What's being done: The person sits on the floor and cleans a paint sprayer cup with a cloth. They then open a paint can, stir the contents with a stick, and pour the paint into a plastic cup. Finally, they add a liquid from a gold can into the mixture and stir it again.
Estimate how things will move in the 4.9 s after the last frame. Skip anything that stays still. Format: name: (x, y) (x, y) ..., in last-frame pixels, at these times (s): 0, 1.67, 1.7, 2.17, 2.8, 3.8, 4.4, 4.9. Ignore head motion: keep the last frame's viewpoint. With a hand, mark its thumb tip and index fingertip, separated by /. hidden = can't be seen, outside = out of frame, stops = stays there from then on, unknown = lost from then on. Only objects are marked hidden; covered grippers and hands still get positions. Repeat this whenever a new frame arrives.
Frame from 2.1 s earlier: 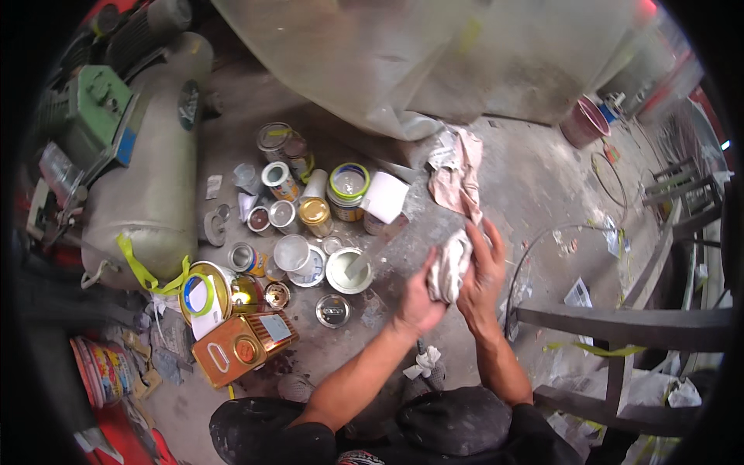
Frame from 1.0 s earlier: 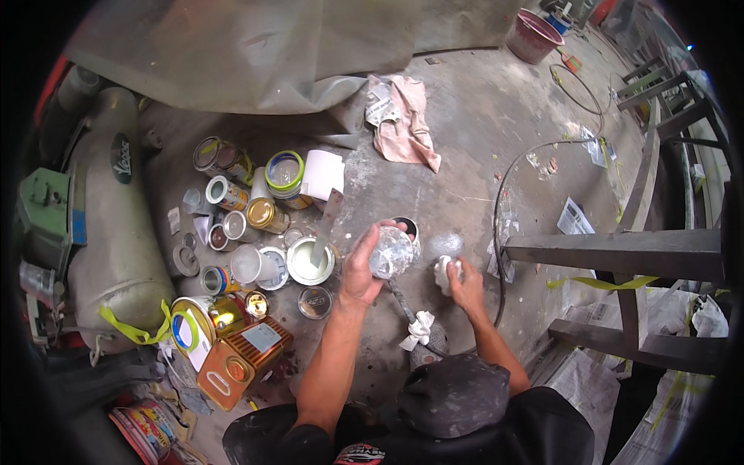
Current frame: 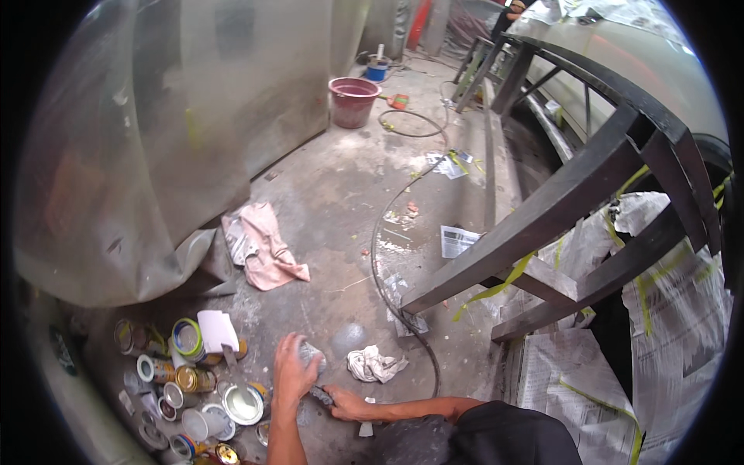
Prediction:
paint spray gun with metal cup: (314, 374) (337, 378) (340, 375) (333, 367) (320, 363) (334, 318) (326, 331) (315, 333)
round gray sprayer cup lid: (309, 356) (322, 400) (325, 399) (318, 400) (307, 402) stops
silver-rimmed paint can: (130, 337) (130, 337) (130, 337) (130, 337) (130, 337) (130, 337) (124, 344) (115, 359)
silver paint can lid: (123, 336) (123, 336) (123, 336) (123, 336) (123, 336) (123, 336) (120, 342) (109, 356)
white plastic cup: (176, 353) (176, 353) (176, 353) (176, 353) (176, 353) (176, 353) (176, 353) (131, 334)
strip of yellow-green tape: (157, 337) (157, 337) (157, 337) (157, 337) (157, 337) (157, 337) (130, 329) (112, 345)
left hand: (314, 350)/(296, 335) (316, 388)/(314, 386) (315, 387)/(313, 385) (339, 391)/(296, 347) outside (146, 348)/(119, 323) (142, 353)/(110, 339) (133, 369)/(102, 343)
right hand: (331, 405)/(322, 388) (345, 408)/(338, 389) (345, 406)/(339, 387) (350, 417)/(340, 399) (341, 406)/(347, 404) (356, 383)/(367, 368) (346, 390)/(345, 367) (336, 392)/(333, 365)

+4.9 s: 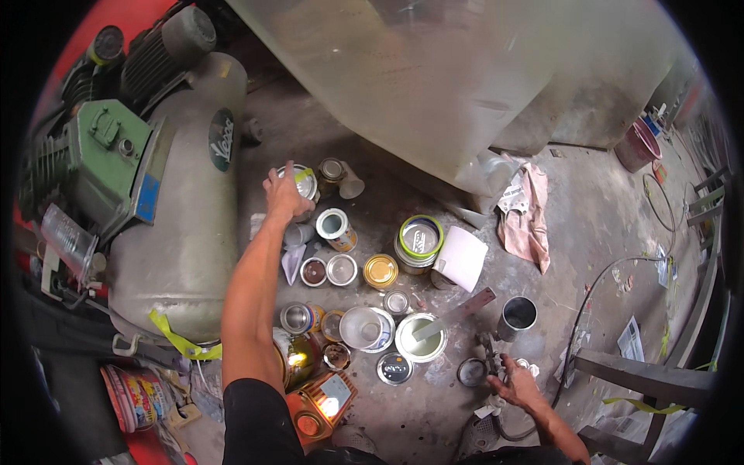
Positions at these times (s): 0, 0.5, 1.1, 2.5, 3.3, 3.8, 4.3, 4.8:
paint spray gun with metal cup: (516, 320) (488, 334) stops
silver-rimmed paint can: (298, 188) (299, 192) (290, 184) (271, 159) (216, 149) (192, 157) (185, 167) (227, 167)
silver paint can lid: (298, 183) (294, 188) (281, 183) (254, 156) (202, 153) (182, 162) (169, 172) (178, 173)
white plastic cup: (350, 183) (335, 182) (326, 181) (278, 191) hidden hidden (240, 198) (296, 263)
strip of yellow-green tape: (307, 174) (305, 179) (292, 171) (258, 144) (229, 112) (196, 124) (185, 139) (250, 116)
left hand: (308, 210)/(288, 162) (315, 212)/(290, 168) (319, 190)/(276, 170) (295, 164)/(245, 135) (227, 179)/(198, 151) (211, 180)/(181, 148) (214, 177)/(173, 130) (271, 220)/(222, 74)
right hand: (490, 381)/(504, 357) (430, 326)/(439, 305) (298, 269)/(300, 263) (352, 220)/(366, 217) (279, 272)/(280, 263) (324, 195)/(325, 184) (351, 189)/(350, 176) (353, 210)/(370, 170)

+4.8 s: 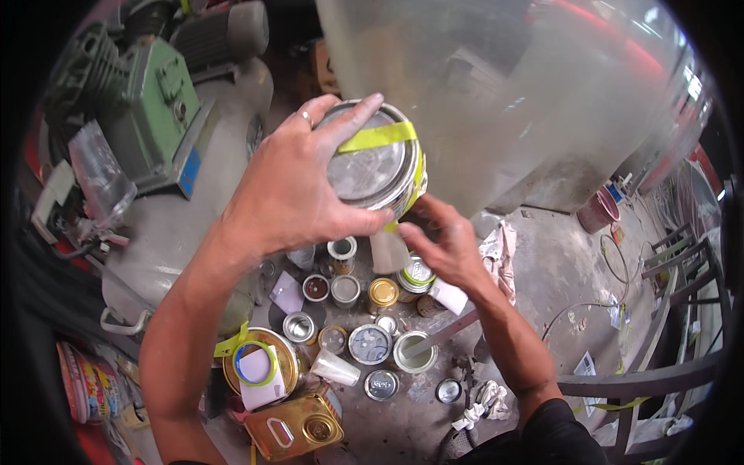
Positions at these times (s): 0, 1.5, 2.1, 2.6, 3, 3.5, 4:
silver-rimmed paint can: (378, 165) (408, 456) (406, 448) (405, 449) (405, 448) (404, 448) (405, 440)
silver paint can lid: (366, 153) (407, 455) (406, 447) (404, 447) (405, 447) (403, 447) (405, 438)
white plastic cup: (389, 250) (370, 224) (313, 176) (323, 177) (315, 188) (306, 206) (332, 155)
strip of yellow-green tape: (393, 137) (349, 203) (301, 173) (315, 151) (313, 151) (301, 179) (313, 154)
left hand: (374, 215)/(371, 95) outside/(417, 427) outside/(415, 419) outside/(411, 423) outside/(413, 426) outside/(412, 424) (404, 462)/(404, 415)
right hand: (402, 227)/(412, 201) (338, 196)/(334, 195) (287, 158)/(284, 146) (293, 155)/(291, 152) (274, 156)/(277, 149) (250, 152)/(264, 128) (363, 235)/(372, 223)

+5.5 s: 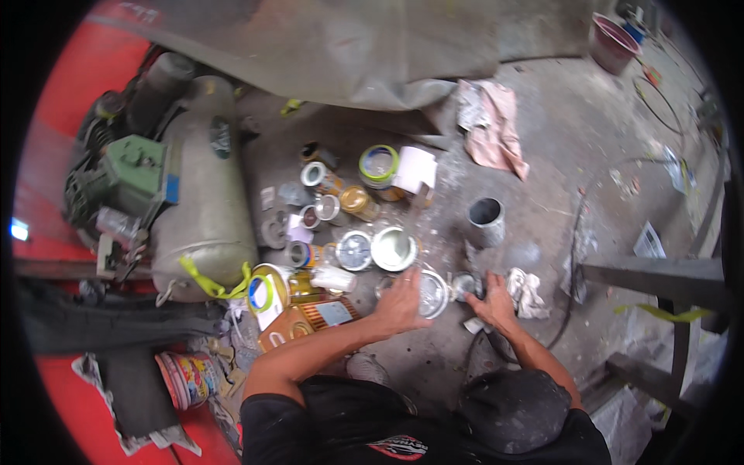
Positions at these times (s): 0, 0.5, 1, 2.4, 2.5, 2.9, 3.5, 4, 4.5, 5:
paint spray gun with metal cup: (485, 226) (523, 231) (525, 263) (518, 251) (511, 251) (511, 273) (522, 270) (519, 268) (515, 260) (541, 246)
silver-rimmed paint can: (424, 294) (462, 263) (470, 237) (472, 236) (474, 237) (473, 238) (466, 238) stops
silver paint can lid: (425, 293) (462, 261) (471, 234) (473, 234) (475, 235) (473, 236) (468, 235) (452, 220) (477, 236) (495, 236)
left hand: (426, 321)/(415, 269) (465, 293)/(448, 236) (493, 250)/(463, 209) (490, 240)/(476, 216) (488, 240)/(476, 220) (488, 241)/(475, 213) (474, 259)/(472, 218) (460, 238)/(447, 202) (487, 264)/(482, 219) (515, 252)/(492, 214)
right hand: (469, 297)/(490, 272) (506, 292)/(509, 278) (504, 305)/(515, 298) (491, 294)/(499, 287) (487, 296)/(498, 284) (483, 309)/(496, 295) (490, 309)/(500, 298) (488, 308)/(498, 297) (491, 300)/(501, 301) (512, 289)/(523, 279)

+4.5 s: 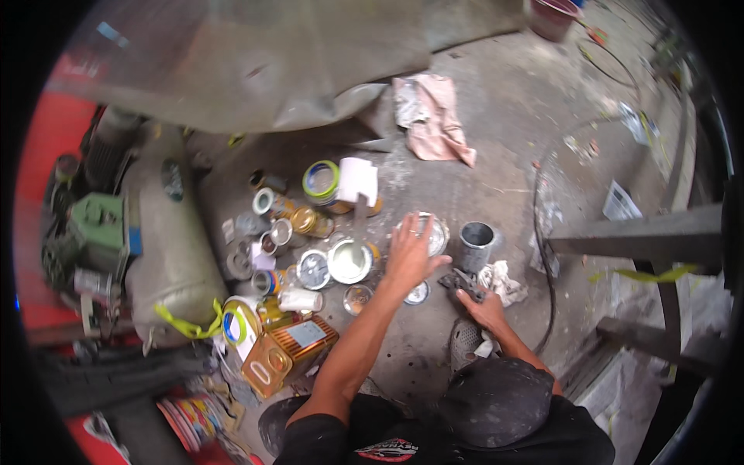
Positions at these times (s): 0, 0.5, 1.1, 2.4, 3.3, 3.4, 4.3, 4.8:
white cloth rag: (502, 282) (502, 282) (502, 282) (502, 282) (502, 282) (502, 282) (502, 282) (456, 320)
paint spray gun with metal cup: (473, 249) (498, 229) (533, 223) (459, 205) (449, 203) stops
round gray sprayer cup lid: (416, 292) (416, 292) (416, 292) (397, 280) hidden hidden (392, 282) (392, 282)
silver paint can lid: (428, 234) (440, 232) (451, 308) (442, 303) stops
flat metal stirring stick: (356, 227) (356, 227) (356, 227) (356, 227) (353, 235) (350, 241) (375, 241) (378, 252)
left hand: (445, 259)/(429, 216) (465, 244)/(435, 209) (446, 289)/(432, 291) (431, 284)/(397, 268) (441, 265)/(405, 240) (441, 268)/(407, 244) (312, 386)/(320, 382) (502, 283)/(501, 270)
right hand: (458, 293)/(470, 291) (477, 278)/(487, 265) (498, 267)/(519, 255) (457, 268)/(479, 244) (346, 247)/(351, 241) (344, 254)/(348, 248) (378, 237)/(380, 234) (381, 247)/(383, 246)

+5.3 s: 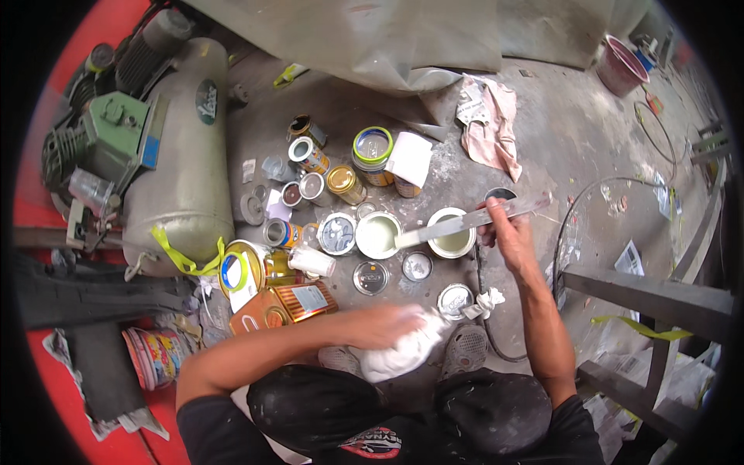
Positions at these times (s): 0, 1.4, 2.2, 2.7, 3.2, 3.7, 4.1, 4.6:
white cloth rag: (401, 349) (340, 337) (334, 326) (334, 322) (331, 323) (337, 323) (356, 336) (363, 358)
flat metal stirring stick: (471, 220) (524, 171) (493, 144) (523, 181) (489, 124) (504, 176) (602, 173) (511, 184)
left hand: (421, 320)/(422, 320) (318, 355)/(329, 320) (323, 345)/(325, 324) (322, 336)/(328, 314) (315, 342)/(319, 321) (320, 339)/(327, 315) (341, 356)/(347, 333) (347, 386)/(349, 353)
right hand: (491, 201)/(480, 213) (525, 178)/(516, 164) (499, 161)/(502, 149) (532, 200)/(532, 203) (500, 142)/(503, 128) (520, 200)/(519, 189) (589, 200)/(588, 186) (480, 166)/(502, 186)

